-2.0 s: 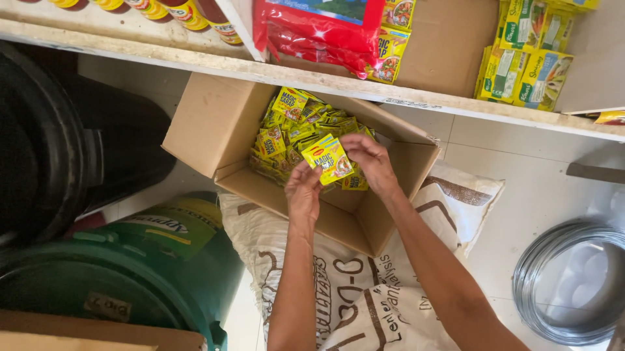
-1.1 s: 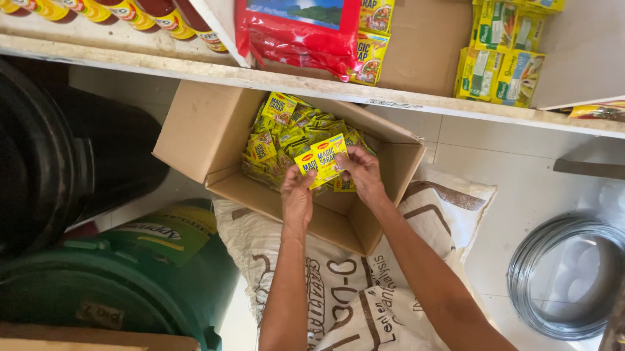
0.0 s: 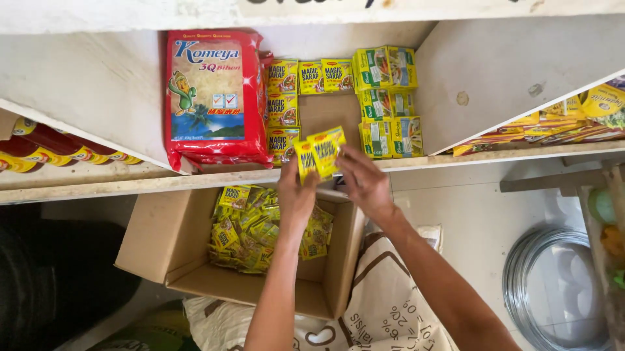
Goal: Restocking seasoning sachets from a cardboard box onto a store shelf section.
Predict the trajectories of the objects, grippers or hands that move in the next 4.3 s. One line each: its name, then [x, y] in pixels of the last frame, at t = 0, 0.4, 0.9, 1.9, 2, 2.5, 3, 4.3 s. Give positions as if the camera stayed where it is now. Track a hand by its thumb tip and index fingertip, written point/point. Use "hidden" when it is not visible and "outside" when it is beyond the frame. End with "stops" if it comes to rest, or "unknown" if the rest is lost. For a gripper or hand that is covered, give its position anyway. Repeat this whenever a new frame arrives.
yellow Magic Sarap sachet: [309, 159] [309, 120] [310, 109] [312, 104] [311, 104] [311, 97] stops
yellow Magic Sarap sachet: [329, 149] [335, 104] [339, 107] [341, 103] [341, 103] [342, 98] stops
left hand: [315, 173]/[307, 152] [306, 133]/[303, 120] [309, 125]/[307, 105] [316, 129]/[308, 113] [317, 130]/[308, 114] [325, 160]/[319, 145] [252, 243]/[239, 238] [254, 244]/[256, 241]
right hand: [342, 168]/[339, 157] [347, 118]/[346, 110] [353, 126]/[347, 116] [335, 126]/[328, 110] [336, 126]/[328, 110] [334, 148]/[330, 133] [294, 220]/[290, 216] [281, 229]/[281, 221]

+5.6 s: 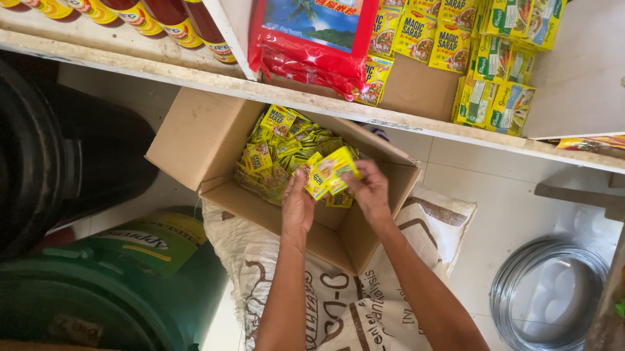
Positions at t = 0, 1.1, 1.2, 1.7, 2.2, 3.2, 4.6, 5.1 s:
yellow Magic Sarap sachet: [338, 169] [382, 155] [389, 144] [408, 110] [419, 79] [406, 74] stops
yellow Magic Sarap sachet: [314, 177] [359, 150] [366, 141] [381, 116] [378, 126] [425, 92] [442, 84] [442, 84]
left hand: [299, 172]/[307, 165] [364, 160]/[353, 148] [370, 152]/[359, 140] [387, 128]/[373, 120] [377, 136]/[361, 130] [421, 108]/[414, 85] [415, 89]/[423, 48] [409, 101]/[415, 59]
right hand: [346, 175]/[350, 167] [383, 157]/[387, 150] [397, 146]/[400, 138] [424, 111]/[428, 100] [431, 79]/[443, 71] [434, 145]/[437, 137] [398, 174]/[399, 161] [397, 174]/[400, 161]

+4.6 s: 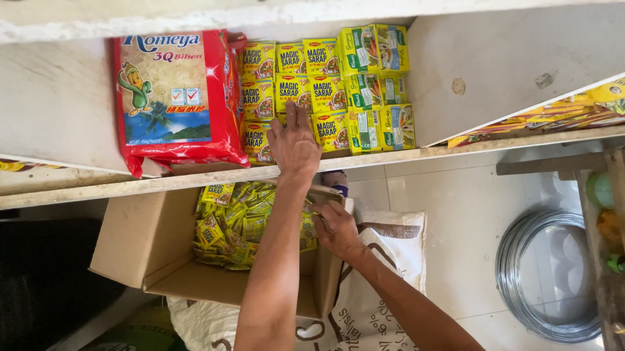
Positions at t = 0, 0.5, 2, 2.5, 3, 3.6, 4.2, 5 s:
yellow Magic Sarap sachet: hidden hidden [269, 245] [259, 240] [257, 238] [274, 211] [351, 126] [308, 55]
left hand: [309, 139]/[299, 107] [300, 155]/[286, 122] [222, 249]/[214, 246] [223, 250]/[216, 247] [247, 241]/[241, 239] [266, 219]/[255, 207] [312, 122]/[295, 94] [313, 120]/[295, 95]
right hand: [317, 218]/[312, 208] [316, 218]/[312, 208] [271, 251]/[270, 225] [268, 240]/[270, 232] [263, 237]/[263, 232] [284, 222]/[283, 207] [355, 141]/[360, 133] [317, 62]/[318, 57]

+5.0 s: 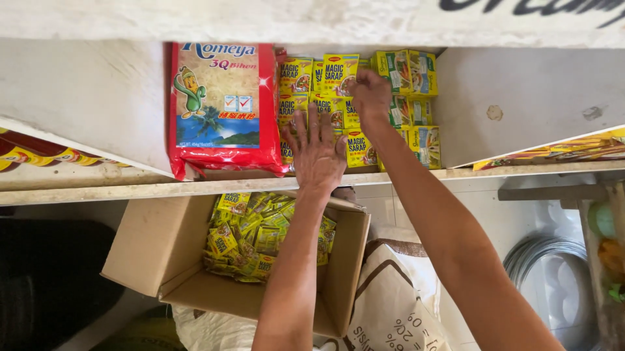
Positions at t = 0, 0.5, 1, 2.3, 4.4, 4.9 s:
yellow Magic Sarap sachet: [340, 74] [331, 76] [329, 76] [325, 73] hidden hidden
left hand: [345, 139]/[328, 113] [339, 138]/[311, 116] [337, 136]/[315, 115] [329, 135]/[311, 115] outside outside
right hand: [348, 82]/[349, 77] [340, 79]/[342, 73] [331, 90]/[328, 76] [305, 99]/[309, 73] unknown

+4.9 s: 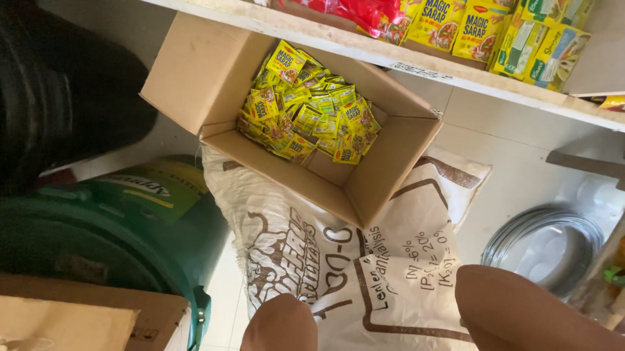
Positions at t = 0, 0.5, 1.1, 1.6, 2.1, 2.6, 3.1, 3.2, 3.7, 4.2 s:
yellow Magic Sarap sachet: [262, 104] [262, 104] [262, 104] [262, 104] [284, 120] [312, 132] [336, 142] [353, 136] [498, 18] outside
left hand: [234, 259]/[221, 257] [204, 251]/[177, 251] [137, 190]/[84, 192] [223, 148]/[211, 135] [284, 141]/[282, 137] [306, 142]/[298, 135] [324, 148]/[313, 132] [330, 148]/[319, 132] [445, 77]/[440, 43] [455, 63]/[427, 29]

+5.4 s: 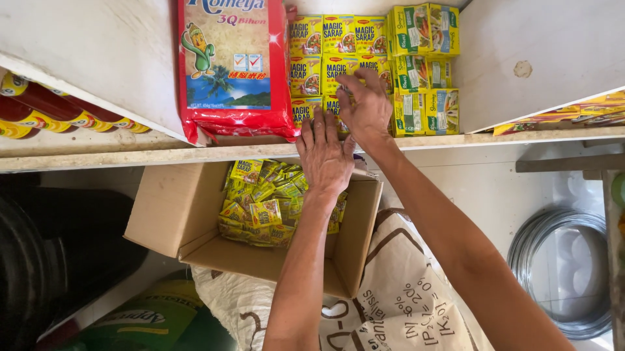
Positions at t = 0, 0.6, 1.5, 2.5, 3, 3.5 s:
yellow Magic Sarap sachet: [266, 214] [266, 214] [261, 205] [290, 205] [301, 205] [311, 200]
left hand: [353, 137]/[327, 111] [332, 213]/[325, 198] [263, 204]/[259, 196] [294, 213]/[281, 209] [300, 209]/[296, 207] [307, 204]/[297, 196]
right hand: [341, 95]/[339, 81] [341, 166]/[343, 165] [310, 215]/[307, 197] [310, 203]/[312, 190] [311, 202]/[309, 198] [321, 201]/[319, 193]

